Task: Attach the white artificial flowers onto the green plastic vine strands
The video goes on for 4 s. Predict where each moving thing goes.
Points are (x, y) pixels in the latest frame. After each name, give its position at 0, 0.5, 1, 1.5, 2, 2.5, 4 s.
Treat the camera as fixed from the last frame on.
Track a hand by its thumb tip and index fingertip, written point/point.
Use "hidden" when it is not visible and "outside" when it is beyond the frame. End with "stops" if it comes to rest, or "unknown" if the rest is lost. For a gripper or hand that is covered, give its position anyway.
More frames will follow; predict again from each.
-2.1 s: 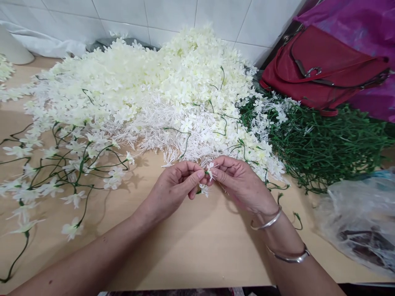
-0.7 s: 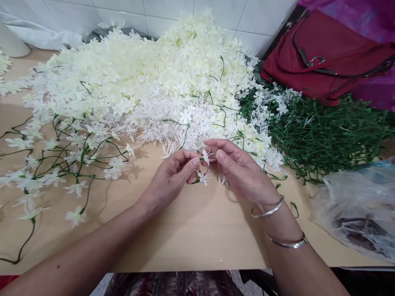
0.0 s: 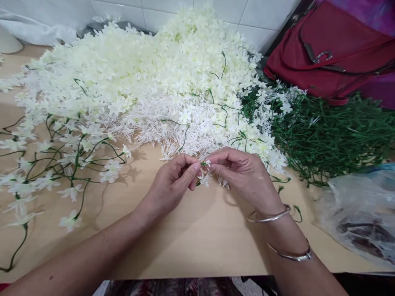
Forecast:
green vine strand with white flowers: (204, 170) (201, 169) (63, 133) hidden hidden hidden hidden
green plastic vine strand: (186, 129) (186, 129) (186, 129) (186, 129) (186, 129) (194, 158) (203, 181)
left hand: (202, 163)/(200, 172) (202, 162)/(198, 172) (139, 116)/(164, 123) (190, 152)/(193, 145) (179, 151)/(186, 151) (193, 159)/(201, 159) (215, 147)/(207, 144)
right hand: (207, 165)/(207, 166) (205, 164)/(203, 167) (222, 150)/(220, 142) (211, 155)/(207, 156) (208, 161)/(205, 165) (235, 143)/(227, 141) (221, 151)/(221, 152)

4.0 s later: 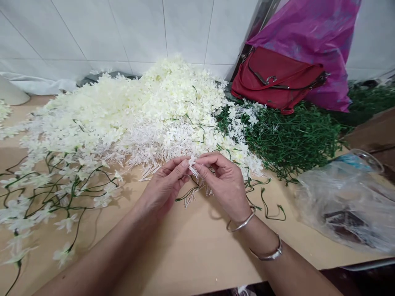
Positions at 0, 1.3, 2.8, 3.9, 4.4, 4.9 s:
green plastic vine strand: (186, 193) (188, 192) (183, 173) (178, 184) (177, 197) (177, 194)
white artificial flower: (193, 165) (194, 166) (206, 159) (197, 170) (192, 172) (190, 167)
left hand: (190, 162)/(186, 160) (189, 170)/(183, 152) (183, 168)/(185, 152) (189, 172)/(189, 174) (195, 176)/(189, 182) (193, 171)/(188, 177)
right hand: (197, 165)/(196, 166) (197, 166)/(199, 168) (205, 159)/(212, 155) (195, 171)/(201, 166) (191, 171)/(198, 169) (190, 168)/(197, 169)

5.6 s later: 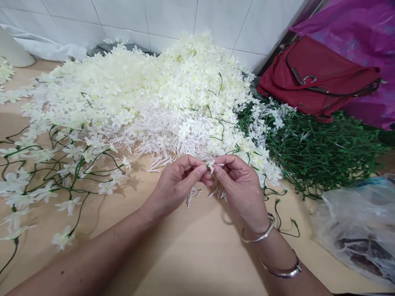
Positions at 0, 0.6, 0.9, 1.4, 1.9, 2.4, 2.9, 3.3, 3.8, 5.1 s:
green plastic vine strand: (188, 189) (187, 195) (189, 196) (191, 196) (190, 199) (189, 196) (188, 200) (191, 201) (189, 199) (188, 198)
left hand: (209, 167)/(205, 171) (206, 171)/(203, 175) stops
right hand: (210, 165)/(212, 164) (208, 169)/(210, 172) (207, 171)/(209, 173) (210, 169)/(210, 165) (210, 171)/(213, 173) (206, 167)/(210, 172) (217, 165)/(210, 155) (210, 170)/(211, 170) (207, 172)/(211, 174) (207, 171)/(209, 170)

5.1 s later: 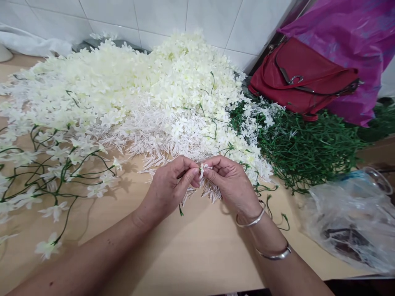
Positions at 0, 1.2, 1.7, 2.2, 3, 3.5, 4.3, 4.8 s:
green plastic vine strand: (181, 197) (174, 215) (185, 191) (181, 196) stops
white artificial flower: hidden hidden hidden (176, 126) (205, 159) (208, 158) (207, 160) (210, 164)
left hand: (197, 170)/(196, 175) (203, 199)/(204, 200) (205, 189)/(192, 200) (174, 127)/(179, 124) (207, 161)/(198, 164) (211, 167)/(202, 168) (200, 157)/(197, 160) (201, 162)/(204, 159)
right hand: (200, 170)/(203, 169) (222, 159)/(217, 163) (214, 161)/(215, 160) (214, 160)/(215, 162) (214, 163)/(213, 166) (212, 165)/(215, 158) (215, 163)/(211, 165) (211, 162)/(212, 162)

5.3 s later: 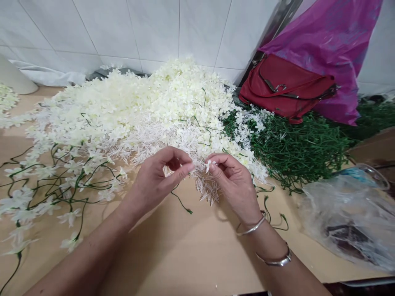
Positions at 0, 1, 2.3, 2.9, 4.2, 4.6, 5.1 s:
green plastic vine strand: (174, 192) (163, 196) (171, 210) (174, 205) (168, 197) (172, 199) (175, 204)
white artificial flower: hidden (162, 226) (171, 238) (179, 230) (151, 233) (153, 232) (154, 231)
white artificial flower: (208, 166) (214, 161) (189, 186) (193, 184) (188, 180) (191, 183) (190, 190)
left hand: (192, 168)/(189, 167) (174, 170)/(181, 170) (187, 186)/(185, 191) (188, 188)/(189, 185) (184, 182)/(184, 188) (185, 184)/(183, 189) (186, 190)/(186, 195)
right hand: (207, 164)/(208, 166) (213, 161)/(213, 160) (186, 185)/(190, 186) (190, 181)/(192, 182) (191, 175)/(191, 171) (186, 183)/(190, 179) (188, 188)/(194, 190)

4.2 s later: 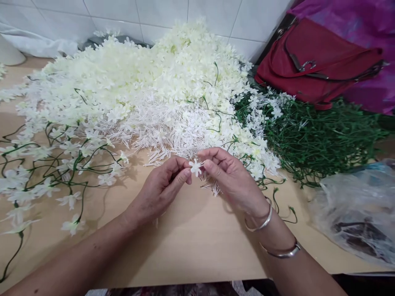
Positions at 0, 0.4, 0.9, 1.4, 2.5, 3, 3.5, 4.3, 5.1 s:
green plastic vine strand: (173, 185) (177, 187) (180, 191) (177, 193) hidden hidden hidden hidden hidden
white artificial flower: (196, 168) (198, 171) (197, 179) (196, 178) hidden hidden hidden hidden hidden
green plastic vine strand: hidden hidden hidden hidden hidden hidden hidden (220, 134) (183, 195)
left hand: (191, 170)/(191, 176) (192, 172)/(190, 177) (193, 179)/(193, 183) (195, 177)/(192, 181) (97, 135)/(97, 121) (183, 165)/(186, 170) (188, 170)/(191, 170) (189, 163)/(192, 160) (187, 168)/(194, 162)
right hand: (201, 163)/(199, 159) (194, 171)/(198, 167) (195, 176)/(202, 179) (194, 177)/(199, 176) unknown

